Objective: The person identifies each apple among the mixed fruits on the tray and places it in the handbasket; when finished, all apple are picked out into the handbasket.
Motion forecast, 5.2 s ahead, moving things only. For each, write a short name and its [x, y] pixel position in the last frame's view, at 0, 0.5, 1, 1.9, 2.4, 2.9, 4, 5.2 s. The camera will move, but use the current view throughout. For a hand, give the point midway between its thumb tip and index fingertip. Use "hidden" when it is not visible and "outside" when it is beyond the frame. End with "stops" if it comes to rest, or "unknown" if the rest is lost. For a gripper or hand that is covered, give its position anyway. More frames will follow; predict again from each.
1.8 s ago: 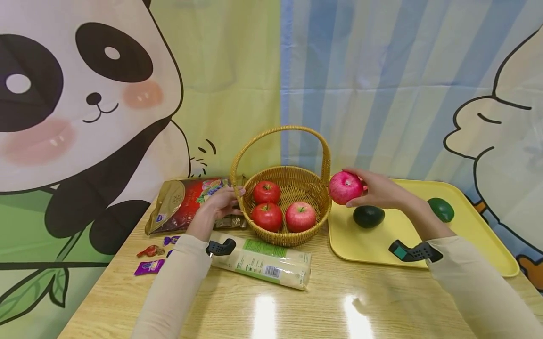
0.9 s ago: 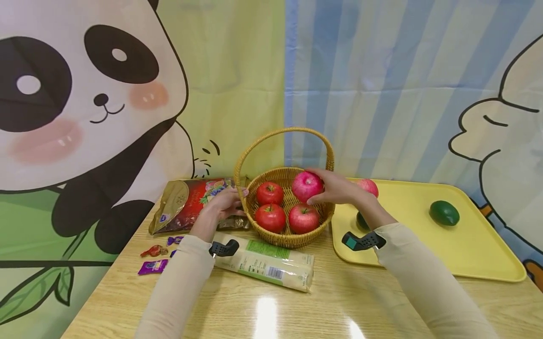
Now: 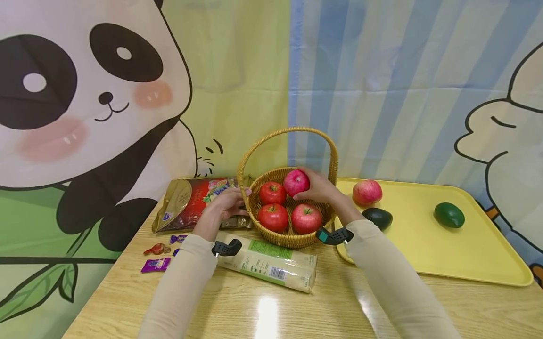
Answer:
right hand: [294, 182] [293, 185] [293, 185] [292, 186] [292, 186] [292, 187] [300, 185] [376, 186]

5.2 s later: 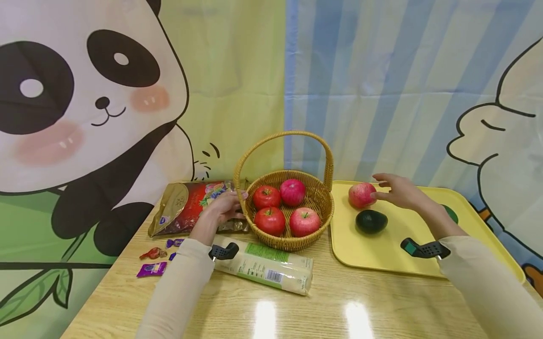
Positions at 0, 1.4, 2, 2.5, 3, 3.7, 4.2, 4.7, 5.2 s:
pale red streaked apple: [362, 196] [361, 197] [362, 198] [363, 198] [364, 198] [362, 188] [356, 184] [342, 189] [326, 195]
right hand: [371, 188] [361, 191] [361, 195] [362, 195] [363, 194] [360, 184] [353, 181] [339, 187] [323, 194]

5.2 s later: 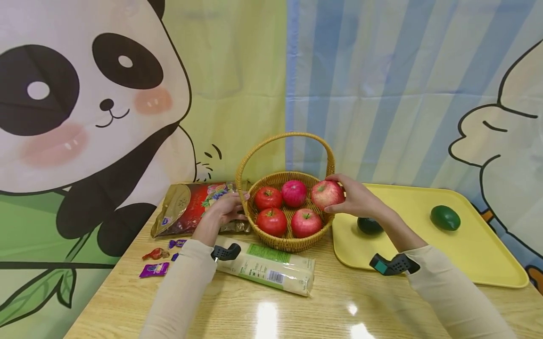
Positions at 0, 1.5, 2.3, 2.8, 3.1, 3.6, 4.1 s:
pale red streaked apple: [327, 196] [314, 197] [315, 201] [313, 201] stops
right hand: [325, 195] [312, 197] [311, 202] [310, 203] [311, 203] [309, 206] [307, 207]

